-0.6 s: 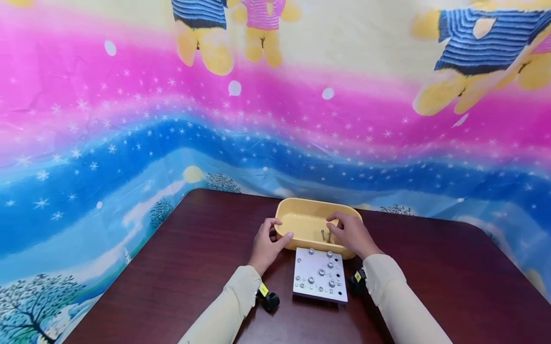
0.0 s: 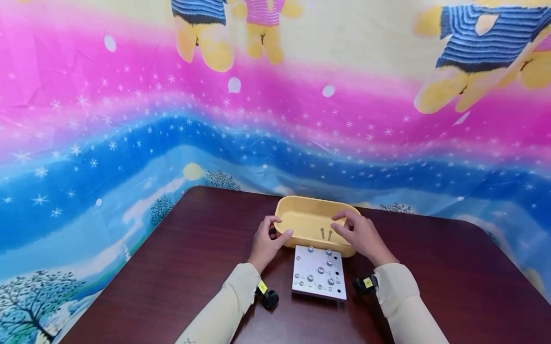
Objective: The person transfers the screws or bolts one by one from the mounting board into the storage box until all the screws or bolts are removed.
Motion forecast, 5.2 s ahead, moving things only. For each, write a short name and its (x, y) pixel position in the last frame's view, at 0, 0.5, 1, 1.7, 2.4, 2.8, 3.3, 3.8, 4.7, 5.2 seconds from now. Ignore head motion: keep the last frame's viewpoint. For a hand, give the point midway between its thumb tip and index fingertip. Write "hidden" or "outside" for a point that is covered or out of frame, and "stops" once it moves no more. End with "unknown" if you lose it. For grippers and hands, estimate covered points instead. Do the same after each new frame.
right hand: (335, 224) (340, 232) (336, 250) (327, 269) (325, 272) (326, 272) (326, 272) (325, 271) (328, 268) (329, 268)

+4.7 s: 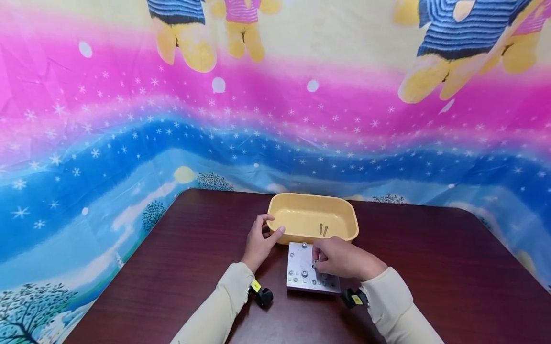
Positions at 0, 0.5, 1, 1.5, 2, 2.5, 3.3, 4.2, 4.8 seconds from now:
large silver bolt: (314, 264) (315, 263) (315, 264) (313, 261) (312, 254) (313, 243) (321, 229) (318, 232) (317, 233)
right hand: (319, 265) (320, 264) (318, 262) (317, 259) (319, 251) (321, 241) (329, 227) (323, 229) (320, 230)

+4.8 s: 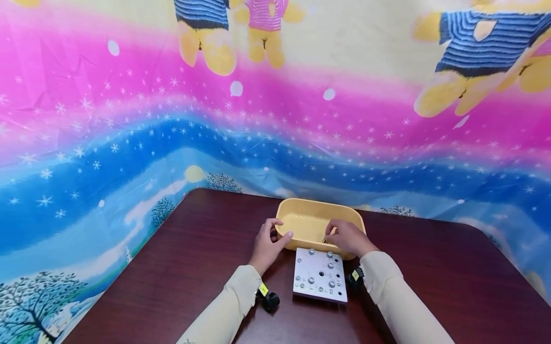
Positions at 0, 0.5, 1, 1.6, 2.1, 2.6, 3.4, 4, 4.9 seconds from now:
right hand: (329, 237) (330, 232) (329, 231) (330, 225) (329, 230) (335, 250) (329, 276) (327, 290) (327, 293)

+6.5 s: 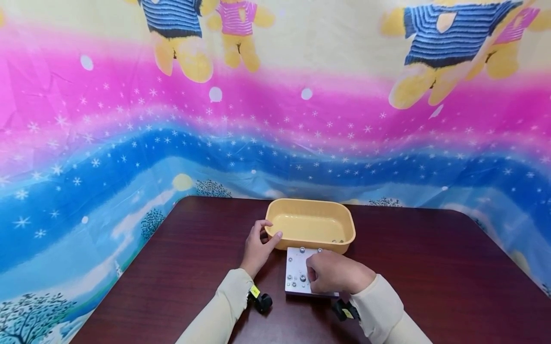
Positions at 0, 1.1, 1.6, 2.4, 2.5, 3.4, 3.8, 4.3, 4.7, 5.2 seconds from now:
small silver screw: hidden hidden hidden hidden hidden (312, 282) (313, 276) (305, 246) (311, 238) (314, 234)
right hand: (317, 287) (315, 284) (315, 285) (315, 283) (315, 283) (318, 278) (318, 271) (316, 245) (318, 237) (320, 235)

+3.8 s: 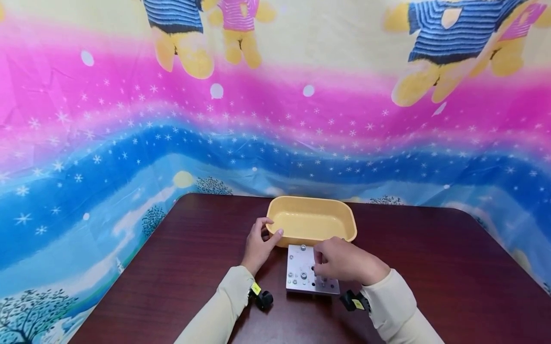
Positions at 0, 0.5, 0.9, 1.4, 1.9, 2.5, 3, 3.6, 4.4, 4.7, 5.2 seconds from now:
small silver screw: (314, 274) (306, 244) (312, 236) (315, 232) (319, 226) (320, 222) (317, 222) (317, 226) (319, 230) (315, 235) hidden
right hand: (319, 269) (317, 243) (319, 235) (322, 233) (324, 228) stops

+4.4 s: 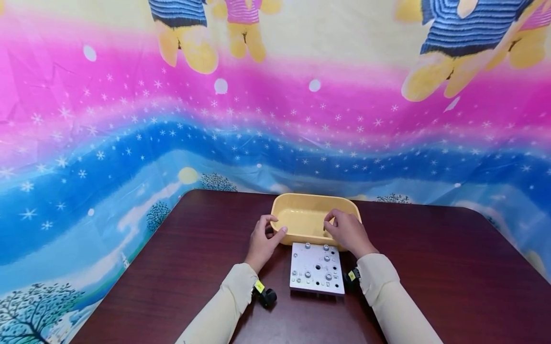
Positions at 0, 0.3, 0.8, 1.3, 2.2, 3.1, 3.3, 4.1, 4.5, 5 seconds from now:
right hand: (328, 224) (329, 224) (328, 224) (329, 224) (330, 216) (323, 249) (321, 254) (307, 277) (305, 281) (302, 285)

